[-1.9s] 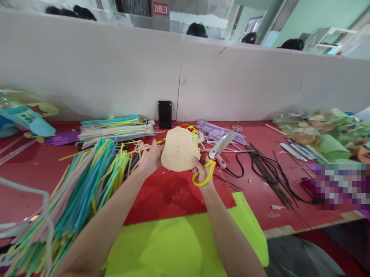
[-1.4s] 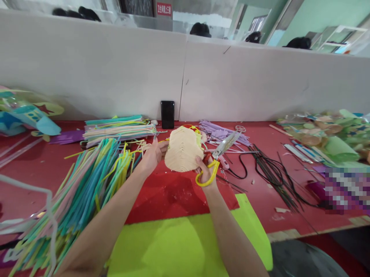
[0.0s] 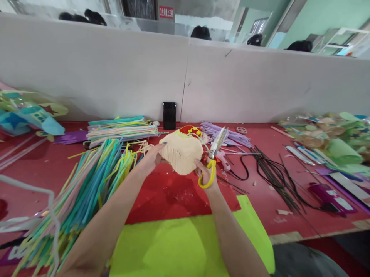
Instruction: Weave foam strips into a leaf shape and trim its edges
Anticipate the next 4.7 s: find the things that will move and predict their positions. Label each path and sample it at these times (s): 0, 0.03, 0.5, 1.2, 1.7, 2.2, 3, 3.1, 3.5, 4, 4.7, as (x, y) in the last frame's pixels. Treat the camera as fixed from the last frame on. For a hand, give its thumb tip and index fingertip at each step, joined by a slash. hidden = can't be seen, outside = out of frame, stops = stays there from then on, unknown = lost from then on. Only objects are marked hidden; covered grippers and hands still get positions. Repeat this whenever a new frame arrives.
cream and yellow woven leaf: (181, 152) (181, 154) (184, 167) (180, 162) (173, 144) stops
yellow-handled scissors: (211, 158) (213, 158) (217, 156) (210, 158) (195, 167) stops
left hand: (166, 144)/(172, 144) (165, 143)/(172, 144) (171, 154)/(176, 158) (177, 160)/(179, 158) (169, 145)/(168, 139) stops
right hand: (196, 160)/(201, 163) (197, 159)/(201, 162) (201, 158)/(202, 158) (204, 155)/(198, 162) (189, 165)/(185, 172) (188, 164)/(186, 171) stops

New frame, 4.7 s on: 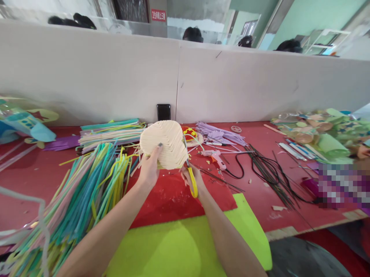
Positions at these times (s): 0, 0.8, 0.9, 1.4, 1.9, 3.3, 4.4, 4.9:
cream and yellow woven leaf: (165, 145) (160, 151) (160, 152) (162, 147) (160, 143) (152, 139) (156, 140) (157, 140)
yellow-handled scissors: (190, 167) (191, 163) (191, 163) (191, 164) (191, 164) (185, 174) stops
left hand: (161, 146)/(159, 140) (154, 147)/(161, 145) (155, 147)/(162, 145) (157, 145)/(161, 140) (155, 142)/(158, 137) (148, 141)/(147, 136) (153, 140)/(150, 135) (155, 141)/(153, 137)
right hand: (181, 165)/(182, 171) (190, 167)/(196, 163) (190, 166)/(196, 162) (189, 165)/(194, 164) (187, 165)/(192, 166) (177, 175)/(184, 179) stops

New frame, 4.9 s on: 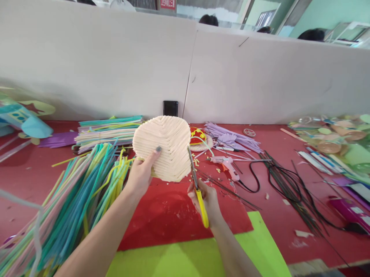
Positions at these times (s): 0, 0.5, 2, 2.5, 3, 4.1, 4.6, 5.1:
cream and yellow woven leaf: (164, 148) (162, 148) (176, 158) (176, 158) (175, 157) (188, 171) (181, 161) (183, 162)
yellow-handled scissors: (197, 187) (197, 189) (203, 187) (202, 187) (201, 187) (223, 181) (226, 179) (230, 178)
left hand: (161, 149)/(158, 142) (158, 150)/(157, 143) (173, 158)/(171, 153) (172, 157)/(171, 152) (171, 157)/(170, 152) (185, 169)/(184, 164) (178, 162)/(178, 157) (181, 164)/(181, 160)
right hand: (185, 192)/(190, 193) (187, 193)/(186, 189) (192, 186)/(194, 192) (191, 186)/(195, 192) (191, 188)/(190, 190) (205, 177)/(202, 173) (206, 175)/(204, 177) (210, 173)/(207, 176)

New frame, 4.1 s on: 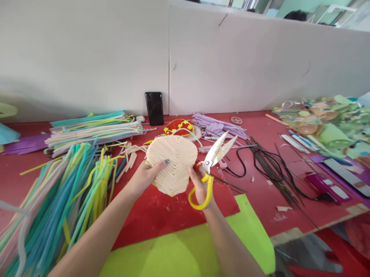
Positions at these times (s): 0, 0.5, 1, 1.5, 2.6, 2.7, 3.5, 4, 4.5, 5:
cream and yellow woven leaf: (172, 164) (164, 154) (166, 155) (172, 161) (186, 152) (181, 154) (147, 138) (154, 145) stops
yellow-handled scissors: (207, 169) (210, 167) (214, 166) (210, 167) (220, 171) (216, 172) (193, 187) stops
left hand: (167, 162)/(168, 156) (160, 156)/(162, 151) (163, 157)/(165, 153) (166, 159)/(170, 158) (175, 162)/(180, 158) (175, 164)/(177, 155) (139, 146)/(142, 135) (144, 153)/(149, 140) stops
right hand: (189, 167)/(187, 164) (190, 165)/(190, 168) (193, 164)/(193, 167) (192, 163)/(191, 167) (194, 165)/(198, 156) (189, 167)/(191, 161) (188, 195)/(195, 196) (183, 196)/(192, 195) (181, 196)/(196, 194) (183, 200)/(198, 195)

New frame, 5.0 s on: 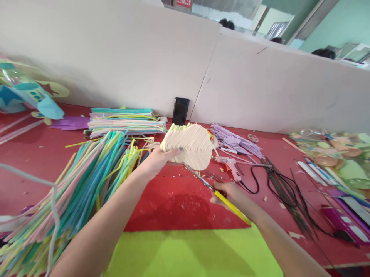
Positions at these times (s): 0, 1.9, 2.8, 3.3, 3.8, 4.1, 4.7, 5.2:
cream and yellow woven leaf: (188, 146) (187, 146) (174, 122) (176, 124) (195, 141) (209, 170) stops
yellow-handled scissors: (213, 190) (214, 192) (219, 177) (222, 168) (234, 168) (242, 169) (242, 171) (239, 170)
left hand: (183, 150)/(183, 141) (182, 150)/(182, 139) (173, 136)/(175, 131) (174, 137)/(175, 134) (189, 153)/(189, 145) (191, 169)/(206, 163) (202, 172)/(203, 173) (196, 168)/(201, 164)

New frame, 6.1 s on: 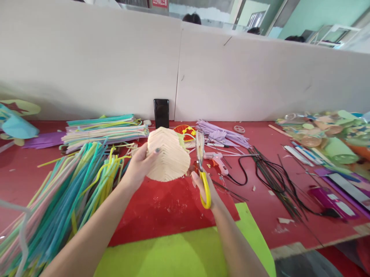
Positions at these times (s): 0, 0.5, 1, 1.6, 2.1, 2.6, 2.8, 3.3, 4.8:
cream and yellow woven leaf: (167, 155) (159, 151) (161, 153) (161, 155) (158, 155) stops
yellow-handled scissors: (202, 169) (193, 175) (192, 176) (192, 177) (191, 178) stops
left hand: (159, 150)/(160, 142) (150, 147)/(151, 137) (152, 149)/(153, 140) (152, 150)/(152, 142) stops
right hand: (190, 171)/(189, 177) (187, 179)/(185, 182) (187, 179)/(185, 183) (185, 179)/(186, 184) (184, 180)/(188, 187) (184, 183)/(182, 185) (184, 183)/(183, 186) (183, 183)/(186, 189) (181, 182)/(187, 190)

